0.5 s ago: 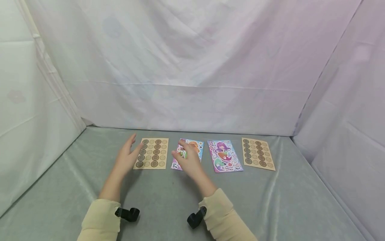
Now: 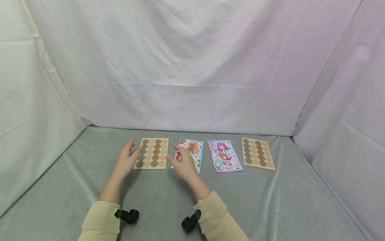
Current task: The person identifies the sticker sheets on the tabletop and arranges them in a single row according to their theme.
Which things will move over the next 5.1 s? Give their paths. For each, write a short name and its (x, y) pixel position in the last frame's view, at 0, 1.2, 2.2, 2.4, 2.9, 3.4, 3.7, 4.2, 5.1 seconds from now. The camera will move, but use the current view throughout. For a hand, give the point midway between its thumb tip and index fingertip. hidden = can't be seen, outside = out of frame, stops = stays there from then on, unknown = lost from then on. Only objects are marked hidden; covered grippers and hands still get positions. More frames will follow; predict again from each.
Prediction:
left hand: (135, 141) (132, 147) (133, 148) (133, 149) (134, 150) (132, 151) (130, 150) stops
right hand: (170, 151) (165, 157) (163, 157) (164, 157) (165, 158) (165, 158) (164, 158) (165, 158) (169, 156)

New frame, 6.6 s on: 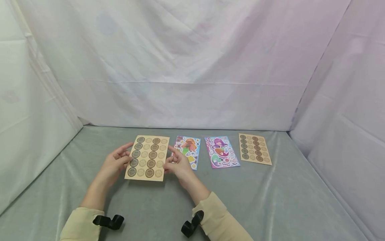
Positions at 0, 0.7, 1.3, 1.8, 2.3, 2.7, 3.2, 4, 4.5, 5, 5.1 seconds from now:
tan sheet of round stickers: (149, 157) (145, 162) (142, 168) (140, 175) (139, 180) (136, 185) (136, 189) (131, 195) (129, 197) stops
left hand: (132, 151) (129, 155) (125, 160) (123, 167) (122, 172) (119, 177) (118, 180) (116, 184) stops
right hand: (165, 157) (162, 161) (161, 167) (158, 172) (157, 178) (155, 181) (153, 184) (149, 190) (147, 193) stops

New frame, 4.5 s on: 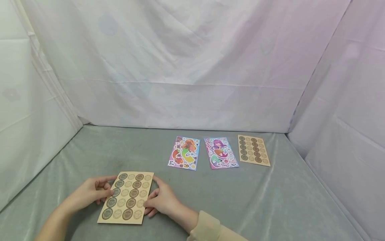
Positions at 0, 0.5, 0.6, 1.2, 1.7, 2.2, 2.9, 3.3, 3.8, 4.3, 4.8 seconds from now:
left hand: (115, 185) (115, 185) (115, 186) (116, 185) (117, 187) (117, 185) (115, 180) (115, 176) (118, 172) (127, 169) (139, 161)
right hand: (147, 192) (145, 192) (145, 192) (144, 193) (144, 192) (144, 192) (149, 191) (151, 188) (158, 183) (168, 178) (184, 171)

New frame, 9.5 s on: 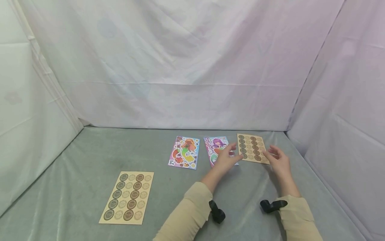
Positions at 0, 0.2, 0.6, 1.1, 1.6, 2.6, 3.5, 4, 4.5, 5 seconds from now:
right hand: (270, 149) (271, 150) (271, 152) (271, 152) (271, 153) (271, 153) (270, 155) (268, 157) (268, 156) (267, 151)

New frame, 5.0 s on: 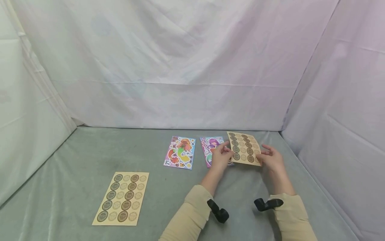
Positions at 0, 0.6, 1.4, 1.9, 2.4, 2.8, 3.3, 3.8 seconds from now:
tan sheet of round stickers: (245, 148) (243, 144) (241, 140) (240, 137) (239, 136) (238, 135) (236, 138) (231, 140)
left hand: (234, 148) (231, 142) (227, 137) (224, 132) (223, 129) (222, 128) (218, 129) (213, 133)
right hand: (262, 151) (260, 145) (259, 141) (257, 139) (256, 138) (256, 136) (253, 138) (249, 140)

